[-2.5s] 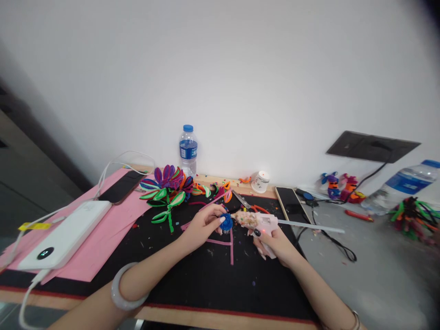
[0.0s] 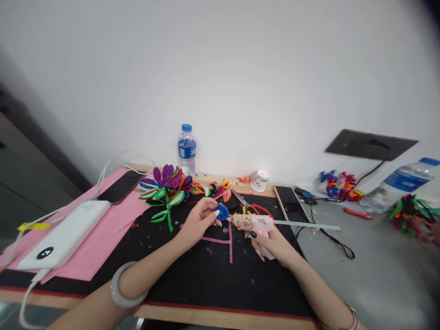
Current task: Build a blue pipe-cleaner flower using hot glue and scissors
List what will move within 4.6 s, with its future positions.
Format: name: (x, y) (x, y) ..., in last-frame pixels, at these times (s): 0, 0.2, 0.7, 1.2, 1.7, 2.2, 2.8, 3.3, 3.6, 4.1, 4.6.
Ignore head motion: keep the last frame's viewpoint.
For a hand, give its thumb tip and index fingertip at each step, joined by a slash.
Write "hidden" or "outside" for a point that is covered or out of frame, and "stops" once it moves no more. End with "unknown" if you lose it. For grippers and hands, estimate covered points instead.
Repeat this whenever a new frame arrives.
blue pipe-cleaner flower: (222, 213) (223, 213) (223, 213) (223, 214) (224, 217) (226, 219) (227, 220) (227, 221) (227, 221) (226, 220) (223, 212)
left hand: (221, 212)/(217, 207) (221, 212)/(217, 207) (221, 212)/(217, 207) (221, 214)/(218, 208) (221, 218)/(220, 212) (222, 220)/(222, 215) (223, 221)/(224, 217) (224, 222)/(225, 217) (224, 223)/(226, 218) (223, 221)/(223, 217) (220, 213)/(215, 206)

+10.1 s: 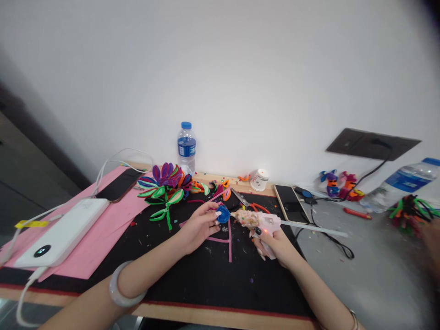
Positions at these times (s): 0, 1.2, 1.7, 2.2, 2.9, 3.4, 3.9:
blue pipe-cleaner flower: (223, 214) (223, 219) (224, 221) stops
pink hot glue gun: (263, 224) (262, 225) (262, 224) (262, 224) (262, 224) (266, 220) (293, 202)
left hand: (220, 214)/(218, 208) (221, 217)/(222, 212) stops
right hand: (256, 228)/(252, 234) (254, 230)/(253, 237) (254, 229)/(249, 230) (254, 228)/(248, 229) (254, 228)/(249, 230) (256, 225)/(251, 224) (281, 212)/(287, 202)

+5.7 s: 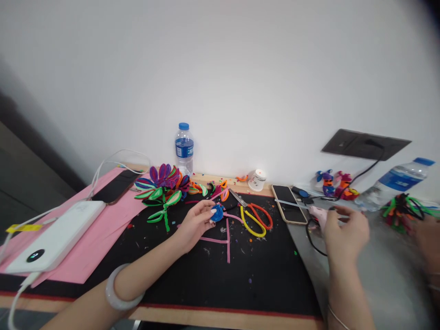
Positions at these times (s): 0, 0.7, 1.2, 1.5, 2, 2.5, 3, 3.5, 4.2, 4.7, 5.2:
blue pipe-cleaner flower: (217, 214) (206, 199) (205, 199) (212, 207) (218, 222) (221, 225) (220, 215) (219, 214) (216, 209) (210, 204) (213, 206)
pink pipe cleaner: (212, 240) (204, 232) (222, 206) (226, 204) (214, 235) (220, 237) (245, 227) (244, 225) (243, 229) (251, 221) (251, 224)
left hand: (216, 211)/(215, 206) (204, 199)/(199, 193) (203, 198)/(199, 192) (209, 204)/(207, 196) (216, 216)/(216, 208) (221, 221)/(219, 214) (220, 216)/(215, 208) (218, 214)/(213, 206) (216, 209)/(209, 202) (208, 203)/(202, 198) (211, 204)/(206, 198)

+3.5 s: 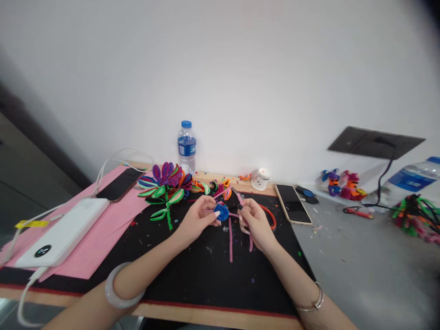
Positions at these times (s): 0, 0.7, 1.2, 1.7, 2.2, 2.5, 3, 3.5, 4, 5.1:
blue pipe-cleaner flower: (222, 213) (219, 208) (212, 202) (215, 205) (216, 205) stops
pink pipe cleaner: (247, 225) (246, 229) (254, 220) (255, 223) (257, 222) (260, 220) stops
left hand: (221, 213)/(216, 205) (218, 208)/(211, 201) (211, 202)/(205, 196) (214, 203)/(208, 197) (214, 204)/(209, 197) (214, 205)/(209, 197) (214, 204)/(209, 197) (215, 205)/(209, 197) (216, 207)/(211, 199) (218, 208)/(211, 198)
right hand: (240, 207)/(243, 207) (231, 217)/(234, 221) (244, 206)/(241, 208) (248, 201)/(239, 202) (251, 200)/(247, 205) (253, 200)/(255, 210) (250, 205)/(259, 204) (254, 200)/(259, 197) (258, 197)/(257, 195) (256, 199)/(254, 195)

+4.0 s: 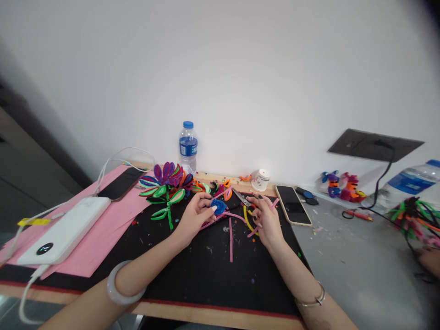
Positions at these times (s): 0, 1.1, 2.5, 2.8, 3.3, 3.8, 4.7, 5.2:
blue pipe-cleaner flower: (219, 207) (219, 208) (228, 222) (228, 221) (226, 218) stops
pink pipe cleaner: (264, 218) (263, 219) (238, 214) (238, 214) (234, 214) (246, 220) (251, 229) (257, 231)
left hand: (217, 207)/(211, 199) (218, 208)/(212, 199) (225, 223)/(228, 218) (225, 221)/(228, 218) (223, 217)/(222, 216) (222, 216)/(221, 215) (220, 218)/(223, 220) (221, 218)/(224, 219)
right hand: (259, 198)/(257, 196) (256, 200)/(254, 196) (230, 224)/(232, 223) (230, 221)/(229, 220) (241, 212)/(231, 207) (240, 210)/(236, 210) (241, 215)/(245, 221) (245, 213)/(248, 223)

